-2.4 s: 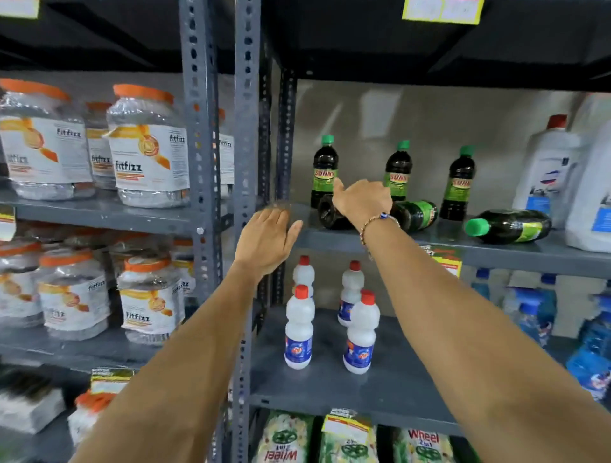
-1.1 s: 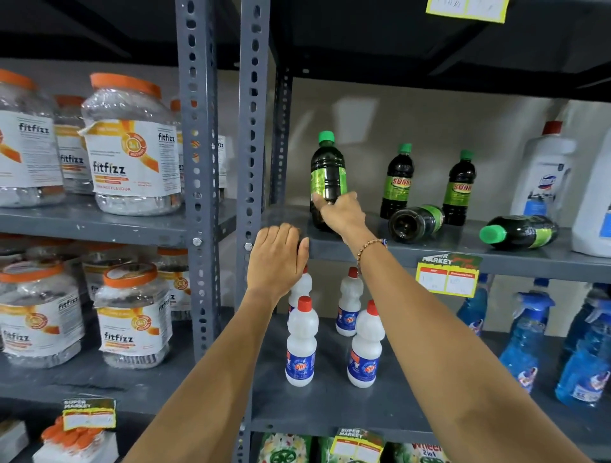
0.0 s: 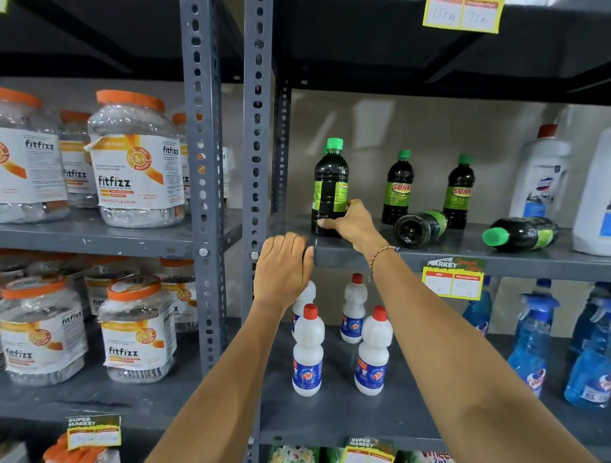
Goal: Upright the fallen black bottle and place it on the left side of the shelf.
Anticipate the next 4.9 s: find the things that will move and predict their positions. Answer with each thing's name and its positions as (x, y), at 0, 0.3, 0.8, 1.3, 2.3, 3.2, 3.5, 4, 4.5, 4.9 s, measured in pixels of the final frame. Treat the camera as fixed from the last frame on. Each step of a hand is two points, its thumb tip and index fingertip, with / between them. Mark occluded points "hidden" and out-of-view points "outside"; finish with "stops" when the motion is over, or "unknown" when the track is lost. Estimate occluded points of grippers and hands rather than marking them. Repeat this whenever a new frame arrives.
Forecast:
left hand: (306, 242)/(297, 248) (306, 242)/(296, 248) (307, 242)/(297, 247) (307, 242)/(298, 246) (309, 242)/(299, 250) (329, 227)/(323, 219) (331, 230)/(319, 218) (335, 235)/(317, 218) (335, 234)/(313, 218) (374, 220)/(369, 227)
right hand: (318, 224)/(339, 209) (319, 227)/(340, 209) (319, 229)/(337, 210) (310, 227)/(341, 209) (313, 230)/(339, 213) (336, 225)/(339, 220) (338, 228)/(340, 221) (344, 232)/(344, 223) (349, 231)/(348, 225) (426, 196)/(437, 200)

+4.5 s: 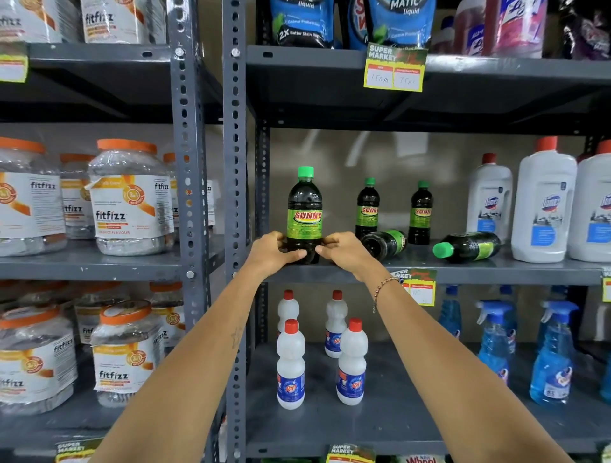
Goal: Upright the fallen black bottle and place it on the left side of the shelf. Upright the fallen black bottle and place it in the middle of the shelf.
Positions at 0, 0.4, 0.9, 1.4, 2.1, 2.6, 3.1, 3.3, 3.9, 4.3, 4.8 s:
black bottle with green cap: (384, 244) (384, 244) (390, 246) (381, 244) (372, 218) (374, 216) (376, 216) (376, 216) (378, 216) stops
left hand: (306, 253)/(288, 240) (335, 240)/(332, 246) (359, 267)/(345, 270) stops
right hand: (318, 250)/(318, 245) (381, 218)/(392, 221) (380, 222)/(393, 226) (365, 226)/(378, 237) (377, 229)/(375, 225) (387, 239)/(381, 222) (371, 242)/(379, 228) (372, 242)/(379, 228) (371, 247)/(386, 231) (370, 247)/(387, 235) (374, 247)/(392, 230)

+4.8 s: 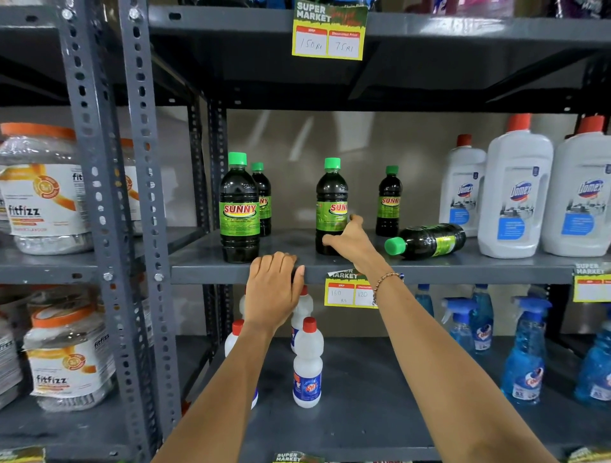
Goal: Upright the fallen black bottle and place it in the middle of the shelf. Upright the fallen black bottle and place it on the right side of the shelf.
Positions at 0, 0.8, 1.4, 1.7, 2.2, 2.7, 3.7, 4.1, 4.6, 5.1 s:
left hand: (297, 266)/(289, 264) (300, 265)/(290, 265) (318, 240)/(296, 228) (328, 241)/(324, 239) (337, 247)/(327, 235) (339, 251)/(324, 238) (337, 251)/(321, 239) (315, 230)/(308, 239) (395, 263)/(384, 266) (390, 264)/(376, 266)
right hand: (322, 242)/(346, 223) (323, 244)/(348, 224) (341, 232)/(346, 233) (336, 234)/(339, 231) (348, 234)/(349, 231) (351, 238)/(351, 232) (349, 240)/(349, 233) (374, 228)/(366, 226) (451, 246)/(422, 211) (434, 259)/(415, 225)

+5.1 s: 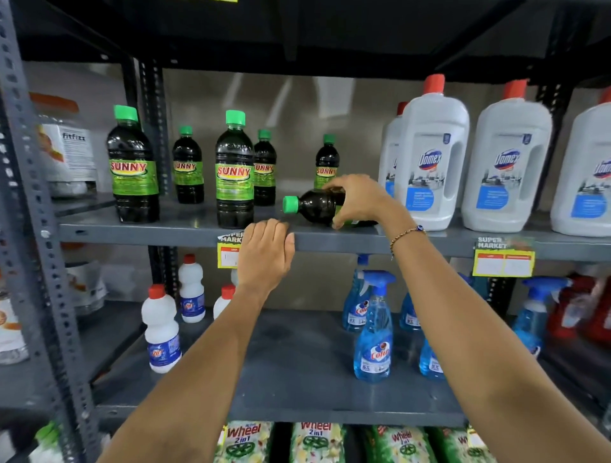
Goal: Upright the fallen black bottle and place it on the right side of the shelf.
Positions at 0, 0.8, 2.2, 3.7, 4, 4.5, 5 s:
black bottle with green cap: (332, 206) (341, 176) (335, 176) stops
left hand: (286, 230)/(278, 232) (288, 234)/(280, 230) (288, 234)/(282, 229) (288, 235)/(283, 230) (289, 236)/(282, 230) (288, 232)/(282, 233) (310, 202)/(295, 206)
right hand: (334, 227)/(324, 193) (314, 173)/(352, 174) (321, 217)/(342, 199) (311, 214)/(347, 196) (311, 216)/(344, 199) (315, 216)/(341, 199) (332, 207)/(347, 193)

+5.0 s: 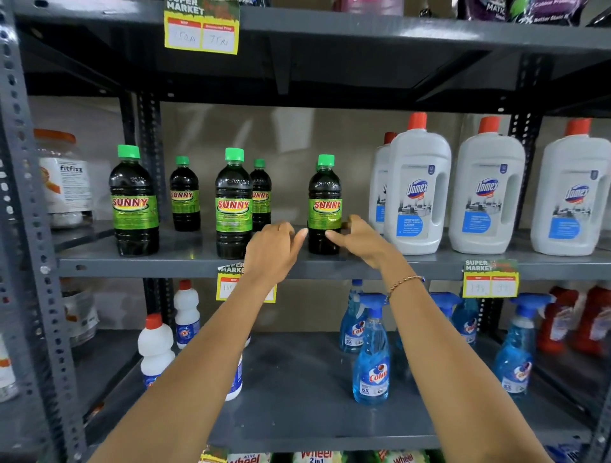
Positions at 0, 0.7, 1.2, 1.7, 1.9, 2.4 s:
left hand: (306, 232)/(291, 235) (330, 245)/(316, 229) (328, 249)/(315, 232) (329, 250)/(315, 231) (328, 250)/(314, 230) (255, 213)/(247, 209)
right hand: (327, 235)/(341, 220) (336, 240)/(338, 224) (337, 242)/(341, 227) (338, 242)/(342, 227) (337, 243)/(341, 227) (283, 230)/(283, 225)

